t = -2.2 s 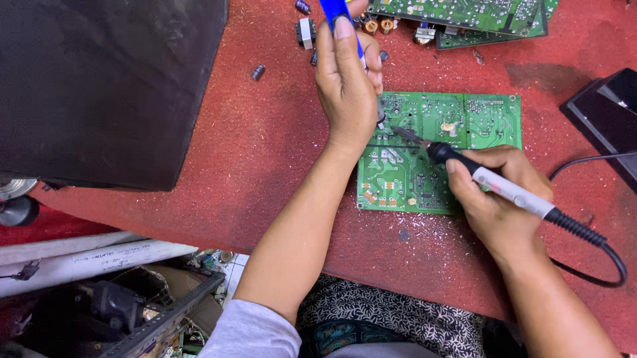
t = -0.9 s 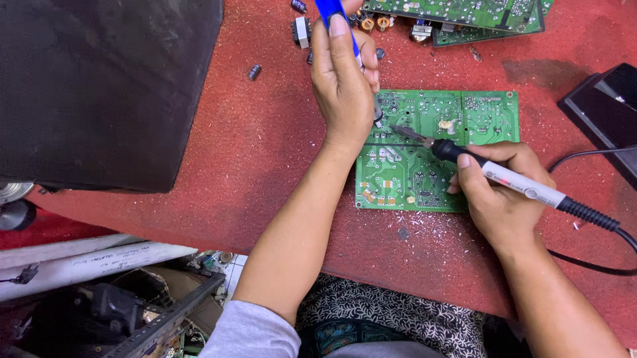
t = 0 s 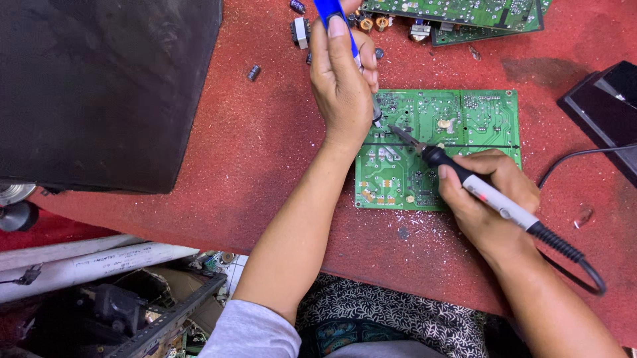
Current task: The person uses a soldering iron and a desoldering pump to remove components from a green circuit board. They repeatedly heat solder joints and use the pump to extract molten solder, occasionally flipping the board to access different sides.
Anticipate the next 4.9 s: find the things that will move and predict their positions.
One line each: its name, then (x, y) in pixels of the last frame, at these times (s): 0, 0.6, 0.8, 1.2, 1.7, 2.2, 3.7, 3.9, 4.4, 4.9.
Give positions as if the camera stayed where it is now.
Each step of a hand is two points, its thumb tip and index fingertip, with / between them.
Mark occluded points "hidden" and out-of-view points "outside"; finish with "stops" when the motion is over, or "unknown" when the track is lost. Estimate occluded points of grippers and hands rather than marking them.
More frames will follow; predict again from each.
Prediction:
soldering iron with white and black handle: (473, 184) (489, 179) (486, 178) (486, 176) (488, 176) (500, 152) (503, 84) stops
right hand: (445, 167)/(459, 160) (466, 158)/(475, 155) (463, 158)/(470, 156) (464, 157)/(470, 155) (464, 159)/(470, 155) (472, 137)/(477, 140) (464, 77)/(485, 111) (464, 78)/(482, 110) (464, 81)/(470, 99) (463, 82)/(466, 99)

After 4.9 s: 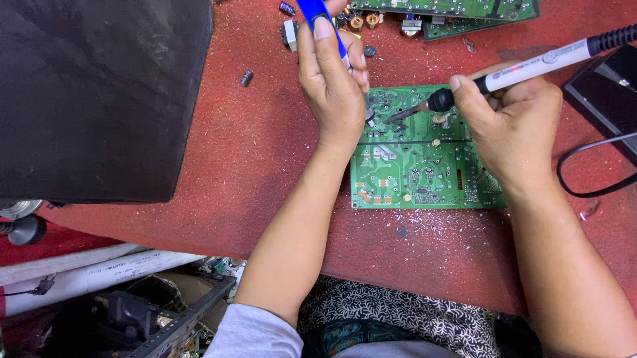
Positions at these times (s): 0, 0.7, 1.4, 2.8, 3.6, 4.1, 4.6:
soldering iron with white and black handle: (496, 81) (496, 82) (495, 85) (494, 89) (489, 111) (489, 110) (487, 119)
blue and silver desoldering pump: (340, 51) (341, 51) (341, 52) (341, 53) (340, 53) (331, 56) (326, 58)
left hand: (321, 28)/(343, 10) (321, 27)/(343, 9) (319, 27)/(343, 6) (319, 26)/(343, 7) (317, 28)/(341, 6) (303, 28)/(331, 7) (296, 28)/(324, 8)
right hand: (455, 77)/(459, 93) (456, 78)/(462, 95) (456, 80)/(459, 93) (454, 85)/(458, 93) (454, 103)/(454, 110) (449, 106)/(454, 107) (451, 114)/(452, 111)

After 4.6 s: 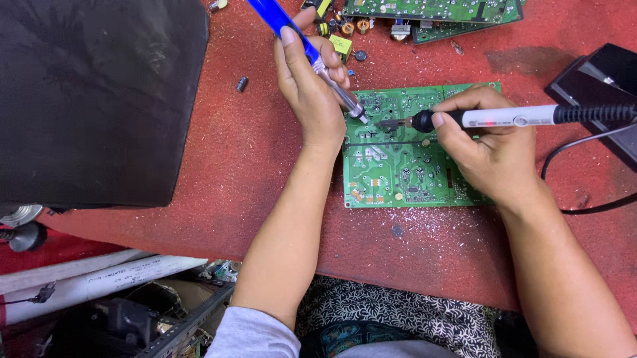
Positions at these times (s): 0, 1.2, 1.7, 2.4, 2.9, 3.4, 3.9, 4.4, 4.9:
soldering iron with white and black handle: (473, 118) (472, 161) (472, 162) (471, 162) (467, 165) (455, 178) (459, 175) (463, 170) (477, 160)
blue and silver desoldering pump: (316, 63) (333, 57) (313, 57) (318, 57) (319, 57) stops
left hand: (286, 35)/(313, 16) (310, 31)/(333, 9) (287, 27)/(309, 11) (290, 28)/(311, 17) (290, 28)/(313, 19) (294, 30)/(313, 18) (295, 30)/(314, 19) (295, 31)/(314, 20) (297, 30)/(315, 25)
right hand: (438, 114)/(439, 111) (440, 148)/(440, 135) (438, 154)/(443, 138) (437, 154)/(441, 137) (433, 154)/(438, 139) (423, 165)/(435, 155) (427, 158)/(441, 154) (432, 154)/(442, 148) (446, 144)/(452, 134)

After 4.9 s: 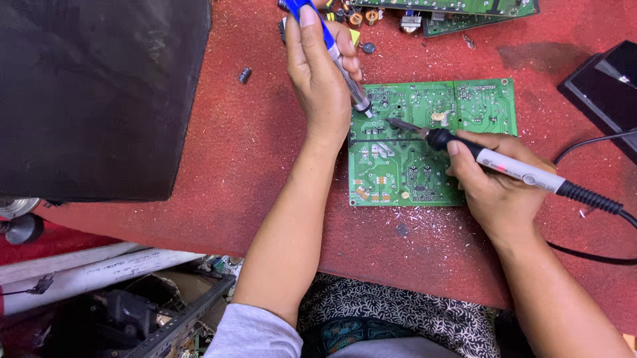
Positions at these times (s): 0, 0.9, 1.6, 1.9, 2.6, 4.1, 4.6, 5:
soldering iron with white and black handle: (488, 158) (486, 159) (481, 165) (480, 166) (478, 171) (520, 150) (525, 193) (515, 204)
blue and silver desoldering pump: (332, 48) (333, 48) (334, 49) (335, 47) (336, 47) (340, 54) (332, 71) (297, 94)
left hand: (305, 18)/(324, 13) (307, 17)/(330, 33) (307, 17)/(326, 17) (308, 17)/(330, 32) (311, 16)/(333, 26) (319, 13)/(359, 3) (310, 35)/(341, 21) (265, 70)/(298, 55)
right hand: (456, 142)/(462, 131) (456, 141)/(457, 135) (451, 150)/(455, 144) (448, 152)/(452, 144) (445, 161)/(447, 150) (483, 140)/(479, 139) (493, 177)/(489, 163) (481, 185)/(481, 174)

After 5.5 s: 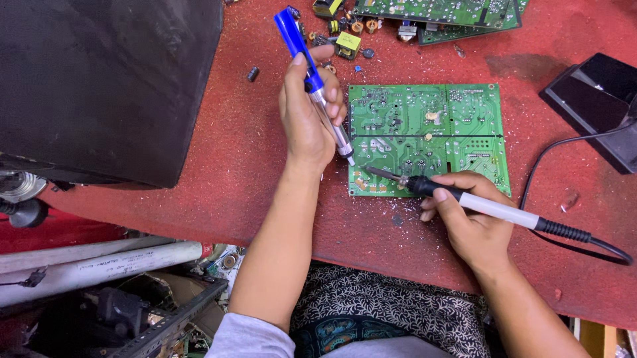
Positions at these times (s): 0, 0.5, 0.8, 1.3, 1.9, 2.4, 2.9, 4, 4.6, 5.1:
soldering iron with white and black handle: (471, 202) (468, 202) (465, 204) (462, 210) (461, 207) (460, 211) (459, 212) (453, 220) (457, 217) (458, 216)
right hand: (438, 190)/(438, 180) (435, 190)/(434, 179) (433, 191)/(433, 183) (429, 196)/(429, 184) (429, 194)/(430, 184) (427, 199)/(429, 187) (427, 199)/(429, 189) (418, 210)/(419, 199) (423, 204)/(425, 194) (424, 204)/(426, 192)

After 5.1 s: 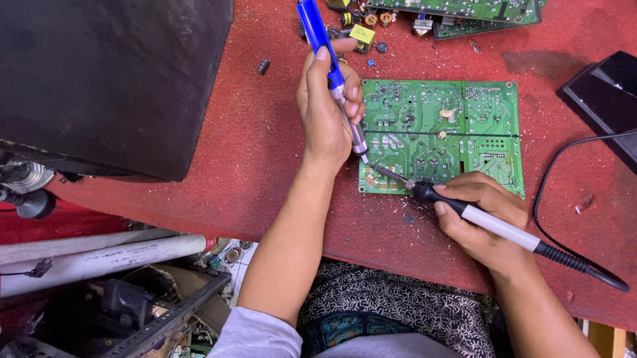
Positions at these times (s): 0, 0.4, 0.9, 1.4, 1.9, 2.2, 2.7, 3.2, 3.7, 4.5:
soldering iron with white and black handle: (473, 215) (480, 201) (481, 195) (483, 194) (484, 192) (484, 192) (485, 191) (486, 192) (486, 191) (487, 186)
blue and silver desoldering pump: (336, 87) (337, 88) (335, 88) (336, 88) (334, 88) (325, 87) (321, 88) (325, 88) stops
left hand: (323, 53)/(352, 47) (324, 53)/(353, 47) (324, 53)/(353, 49) (324, 53)/(353, 48) (322, 54)/(350, 48) (307, 54)/(337, 47) (301, 55)/(331, 48) (306, 56)/(334, 49) (307, 55)/(335, 47) (313, 56)/(341, 50)
right hand: (438, 202)/(440, 191) (442, 193)/(445, 179) (445, 187)/(445, 174) (446, 186)/(446, 175) (447, 185)/(447, 172) (448, 185)/(447, 173) (449, 184)/(447, 172) (449, 183)/(448, 173) (450, 183)/(449, 173) (456, 174)/(449, 166)

